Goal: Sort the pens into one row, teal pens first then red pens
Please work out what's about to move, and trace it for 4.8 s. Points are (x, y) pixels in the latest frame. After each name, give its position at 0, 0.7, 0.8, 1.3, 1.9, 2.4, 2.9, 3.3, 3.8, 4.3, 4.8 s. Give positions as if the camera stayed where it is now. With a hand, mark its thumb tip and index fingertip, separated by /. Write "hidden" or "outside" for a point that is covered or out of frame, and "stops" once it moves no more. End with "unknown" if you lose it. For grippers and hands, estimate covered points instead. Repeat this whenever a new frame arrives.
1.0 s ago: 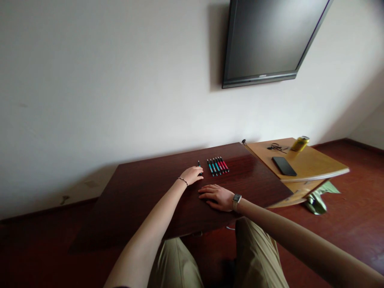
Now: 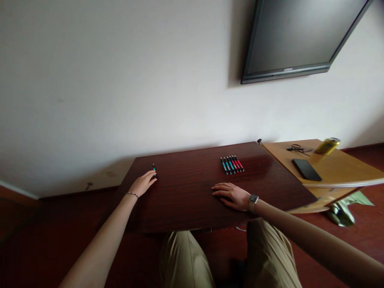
teal pen: (224, 166) (224, 166) (224, 166) (224, 166) (224, 166) (224, 166) (223, 162) (220, 160) (192, 170) (165, 173) (165, 170)
left hand: (157, 179)/(158, 174) (158, 180)/(158, 176) (158, 179)/(159, 176) (161, 179)/(163, 175) (178, 178)/(178, 169) (225, 174)/(223, 165) (225, 173)/(226, 168) (217, 171)/(221, 167) (182, 175)/(185, 170) (160, 181)/(160, 179) (163, 178)/(163, 177)

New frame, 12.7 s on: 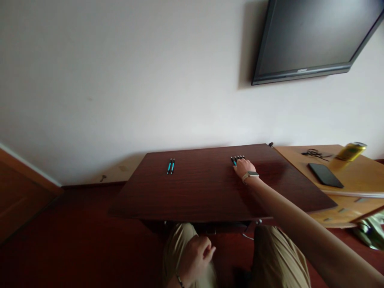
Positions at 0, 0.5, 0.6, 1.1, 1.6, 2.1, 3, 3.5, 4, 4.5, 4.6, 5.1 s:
teal pen: (233, 162) (204, 168) (196, 169) (180, 167) stops
left hand: (212, 249)/(209, 254) (172, 183)/(171, 179) (172, 178)/(168, 172) (174, 177)/(170, 169) stops
right hand: (234, 166)/(237, 166) (203, 169)/(207, 172) (195, 171)/(199, 172) (177, 170)/(182, 167) (177, 177)/(176, 168) (176, 177)/(175, 171) (176, 174)/(175, 171) (176, 176)/(176, 171) (182, 177)/(180, 169) (242, 165)/(242, 163) (245, 167)/(246, 167) (240, 169)/(243, 169)

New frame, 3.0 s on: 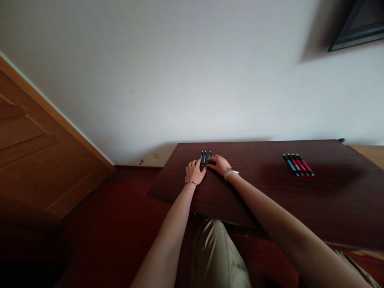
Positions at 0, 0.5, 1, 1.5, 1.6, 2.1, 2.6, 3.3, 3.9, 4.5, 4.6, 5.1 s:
teal pen: (291, 165) (291, 165) (291, 165) (291, 165) (291, 165) (294, 162) (289, 162) (286, 159) (279, 161) (276, 160) (276, 160) (265, 161)
left hand: (205, 167)/(202, 160) (205, 167)/(202, 161) (205, 167)/(202, 160) (205, 166)/(203, 159) (206, 166)/(203, 159) (206, 166)/(203, 160) (205, 166)/(203, 159) (205, 165)/(203, 158) (205, 165)/(202, 156) (203, 164)/(201, 156) (203, 164)/(202, 155) (232, 167)/(236, 161)
right hand: (208, 165)/(207, 161) (208, 166)/(208, 162) (215, 168)/(213, 160) (296, 163)/(296, 161) (301, 167)/(302, 166) (291, 168)/(296, 169) (286, 169)/(283, 165) (277, 171)/(278, 170) (268, 172)/(269, 171) (270, 173)/(269, 168) (270, 173)/(268, 168) (262, 173)/(260, 167)

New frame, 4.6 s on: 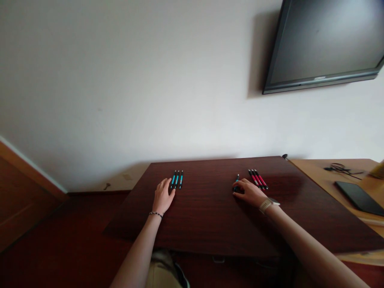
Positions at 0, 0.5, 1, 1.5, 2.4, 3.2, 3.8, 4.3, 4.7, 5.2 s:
teal pen: (237, 181) (227, 183) (217, 185) (216, 184) (183, 176) stops
left hand: (173, 188)/(172, 179) (198, 192)/(203, 184) (214, 202)/(218, 195) (214, 198)/(218, 192) (192, 199)/(194, 201) (180, 191)/(182, 194) (180, 191)/(182, 193) (179, 189)/(182, 189) stops
right hand: (235, 193)/(233, 188) (227, 195)/(225, 189) (218, 200)/(213, 192) (218, 199)/(214, 186) (184, 185)/(181, 171) (183, 187)/(181, 174) stops

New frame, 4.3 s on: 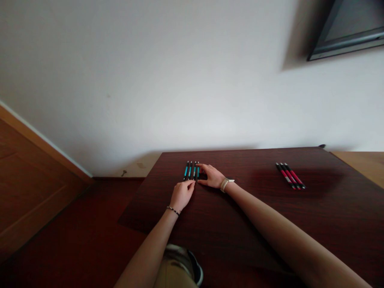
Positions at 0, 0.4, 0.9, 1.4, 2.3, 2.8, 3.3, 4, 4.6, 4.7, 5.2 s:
red pen: (286, 176) (286, 176) (286, 176) (286, 176) (286, 176) (285, 170) (284, 171) (253, 172) (234, 168) (234, 168) (227, 176)
left hand: (194, 183)/(197, 183) (193, 183)/(196, 182) (193, 182)/(196, 183) (193, 183)/(196, 183) (233, 195)/(238, 195) (248, 203)/(252, 203) (254, 203)/(258, 203) (260, 198)/(260, 201) (244, 185)/(244, 193) (241, 185)/(242, 193) (228, 185)/(228, 191)
right hand: (199, 181)/(196, 166) (199, 181)/(196, 166) (200, 181)/(197, 166) (199, 181)/(197, 167) (286, 174)/(278, 162) (293, 179)/(295, 181) (289, 178)/(292, 180) (261, 182)/(266, 189) (239, 177)/(239, 185) (237, 178)/(237, 184) (232, 183)/(229, 184)

